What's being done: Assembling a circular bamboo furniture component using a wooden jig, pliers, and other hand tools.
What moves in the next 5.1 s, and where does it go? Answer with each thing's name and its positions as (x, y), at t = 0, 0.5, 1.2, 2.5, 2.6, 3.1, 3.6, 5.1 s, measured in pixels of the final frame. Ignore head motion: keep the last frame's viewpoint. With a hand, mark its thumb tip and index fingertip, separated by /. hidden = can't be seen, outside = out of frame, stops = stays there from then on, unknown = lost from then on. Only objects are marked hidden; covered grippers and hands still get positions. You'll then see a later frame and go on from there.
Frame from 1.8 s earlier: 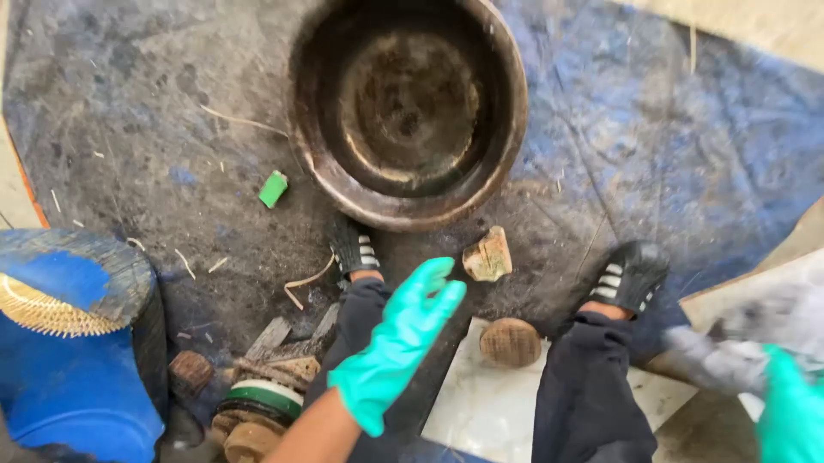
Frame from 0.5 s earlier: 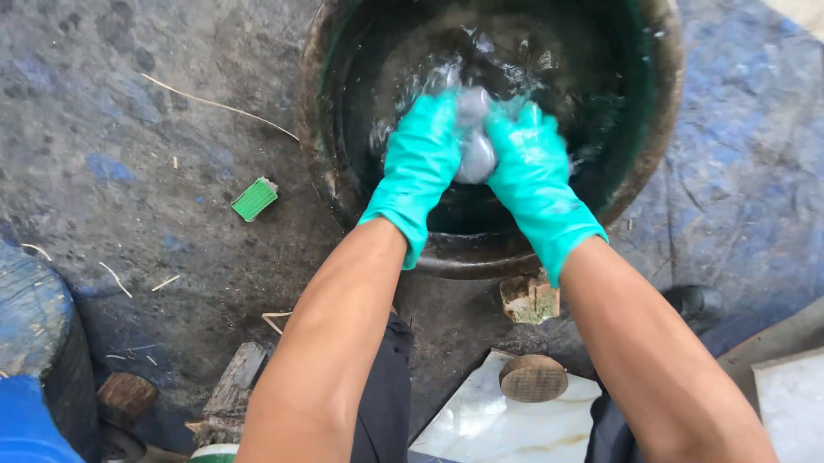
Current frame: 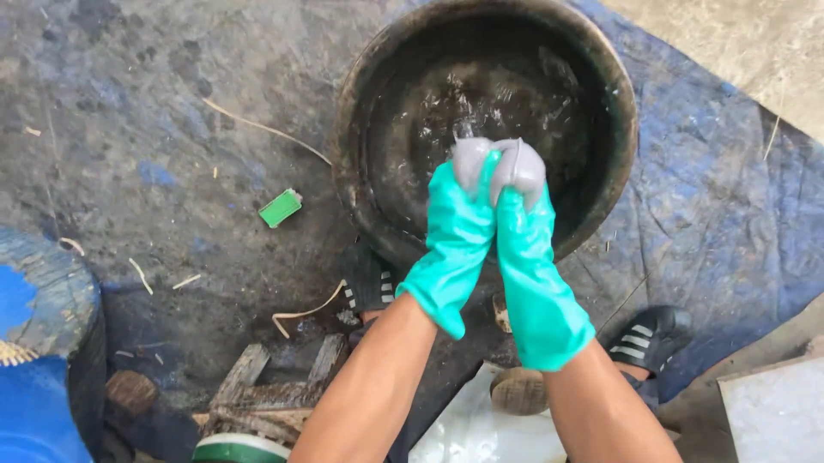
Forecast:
grey cloth rag: (500, 167) (485, 133) (466, 150) (469, 168) (478, 176) (451, 196) (466, 301) outside
left hand: (494, 158)/(484, 151) (455, 144)/(433, 128) (439, 140)/(452, 133) (469, 165)/(469, 125) (493, 185)/(485, 152) (433, 174)/(452, 169) (404, 326)/(428, 298) outside
right hand: (508, 188)/(510, 154) (488, 154)/(531, 110) (453, 167)/(459, 130) (492, 165)/(474, 150) (506, 158)/(480, 157) (478, 222)/(466, 194) (505, 276)/(479, 222) outside

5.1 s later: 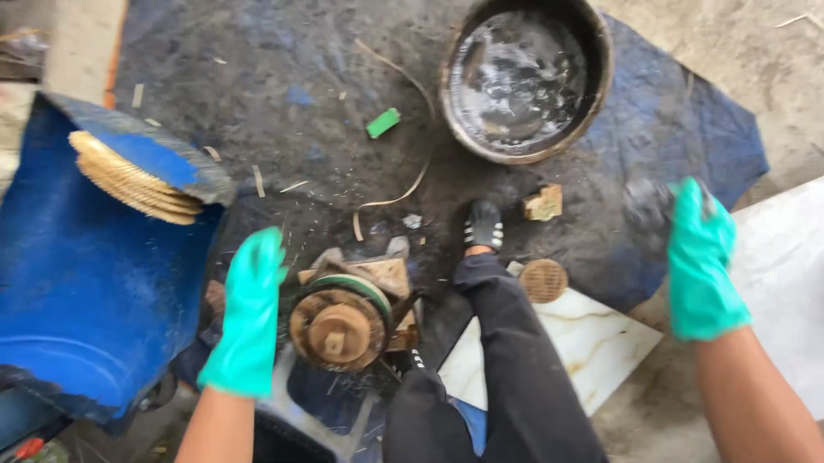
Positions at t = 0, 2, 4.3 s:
grey cloth rag: (663, 206) (603, 320) (603, 320)
left hand: (272, 255)/(272, 236) (157, 422)/(151, 405) unknown
right hand: (693, 189)/(674, 191) (646, 411)/(641, 410) (440, 369)/(450, 356)

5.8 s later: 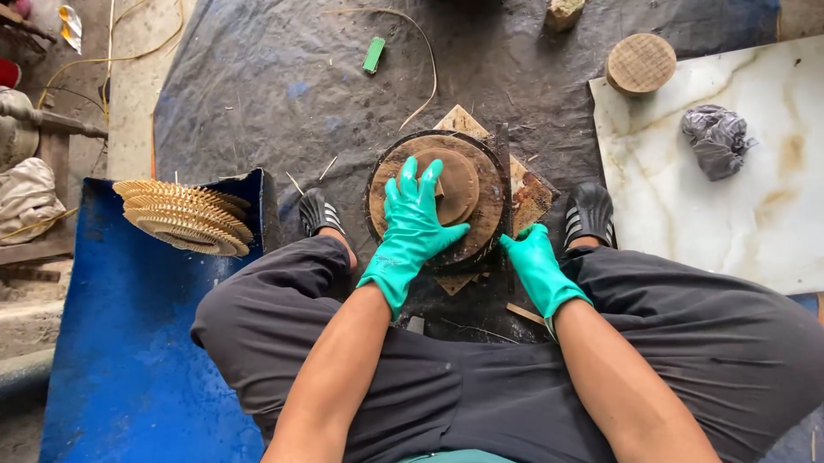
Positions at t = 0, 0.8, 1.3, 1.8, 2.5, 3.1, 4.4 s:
spoked bamboo ring: (188, 229) (188, 229) (166, 265) (181, 305) (351, 162) (489, 177) (457, 149)
long dark metal blade tool: (503, 186) (642, 212) hidden hidden (544, 160) (596, 187) (654, 205)
round wooden turntable jig: (436, 195) (471, 207) stops
left hand: (463, 226)/(430, 157) (350, 218)/(308, 171) (205, 252)/(164, 272) (174, 330)/(174, 325) (274, 248)/(266, 223) (389, 218)/(396, 212) (405, 236)/(393, 211)
right hand: (500, 236)/(523, 236) (367, 212)/(376, 212) (363, 200)/(370, 199) (315, 202)/(323, 198) (535, 201)/(520, 183) (580, 208)/(582, 204) (677, 206)/(665, 195)

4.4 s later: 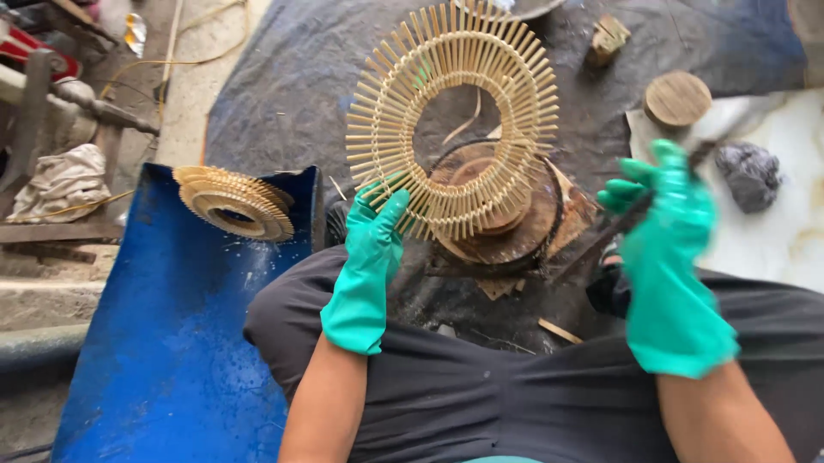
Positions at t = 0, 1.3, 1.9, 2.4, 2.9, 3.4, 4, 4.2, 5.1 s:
spoked bamboo ring: (453, 122) (467, 119) (492, 117) (468, 116) (467, 117) (456, 117) (468, 107) (455, 111) (493, 121)
long dark metal blade tool: (650, 199) (556, 270) (551, 293) (546, 297) (541, 282) (558, 305) (537, 277) (551, 281) (551, 280)
left hand: (402, 198)/(392, 177) (417, 185)/(400, 160) (425, 184)/(412, 156) (413, 177)/(399, 158) (423, 188)/(407, 158) (405, 177)/(389, 157) (415, 180)/(402, 155) (401, 176)/(388, 157) (415, 186)/(396, 149)
right hand: (653, 157)/(643, 152) (536, 232)/(521, 198) (520, 250)/(499, 221) (518, 242)/(502, 210) (515, 245)/(499, 218) (511, 250)/(493, 221) (516, 239)/(498, 209) (520, 232)/(508, 199) (523, 243)/(504, 212)

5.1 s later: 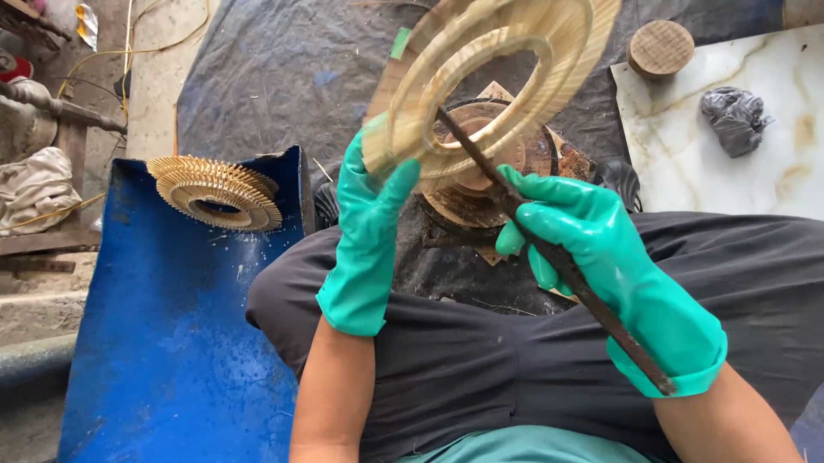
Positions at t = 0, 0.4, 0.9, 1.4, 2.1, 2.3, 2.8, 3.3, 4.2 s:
spoked bamboo ring: (489, 87) (456, 81) (463, 83) (447, 87) (455, 90) (446, 84) (451, 88) (443, 83) (483, 144)
long dark metal blade tool: (554, 251) (548, 240) (535, 240) (543, 234) (550, 243) (536, 228) (533, 249) (549, 280) (594, 147)
left hand: (410, 164)/(388, 126) (403, 158)/(380, 131) (398, 157)/(381, 135) (396, 162)/(375, 140) (400, 163)/(382, 137) (396, 161)/(378, 140) (393, 165)/(375, 143) (393, 163)/(373, 141) (438, 190)/(449, 161)
right hand: (524, 215)/(503, 186) (530, 197)/(507, 171) (514, 217)/(496, 189) (519, 207)/(503, 175) (523, 208)/(503, 180) (521, 200)/(505, 167) (509, 225)/(490, 197) (503, 215)/(486, 188) (573, 111)/(573, 127)

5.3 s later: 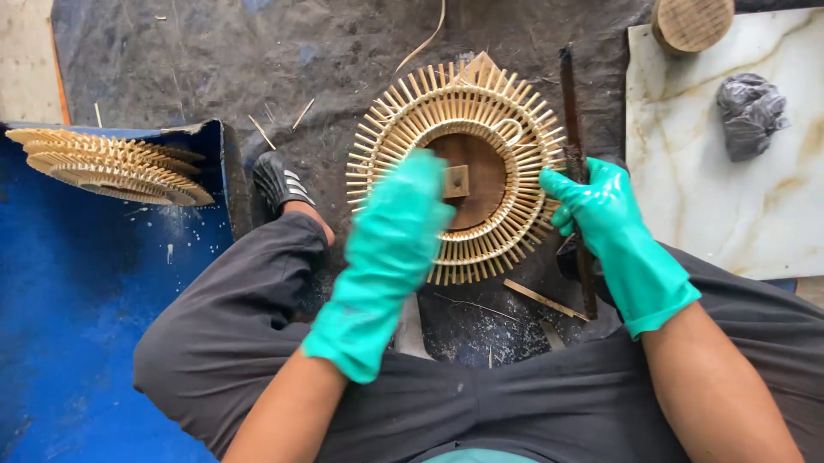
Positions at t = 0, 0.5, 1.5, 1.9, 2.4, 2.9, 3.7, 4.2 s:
spoked bamboo ring: (457, 174) (449, 173) (454, 205) (466, 198) (474, 192) (469, 213) (468, 190) (470, 201)
long dark metal blade tool: (577, 183) (567, 178) (590, 192) (580, 183) (607, 184) hidden hidden hidden
round wooden turntable jig: (457, 180) (457, 180) (456, 203) (469, 201) (466, 195) (465, 215) (469, 202) (469, 202)
left hand: (438, 203)/(424, 158) (474, 223)/(447, 150) (472, 245)/(453, 171) (482, 251)/(477, 181) (425, 196)/(417, 165) (445, 173)/(433, 164) (477, 146)/(454, 133) (482, 231)/(452, 178)
right hand: (543, 174)/(550, 174) (531, 175)/(546, 178) (547, 184)/(570, 193) (525, 189)/(546, 180) (586, 166)/(584, 180) (588, 168)/(584, 180) (487, 154)/(505, 163) (590, 155)/(597, 167)

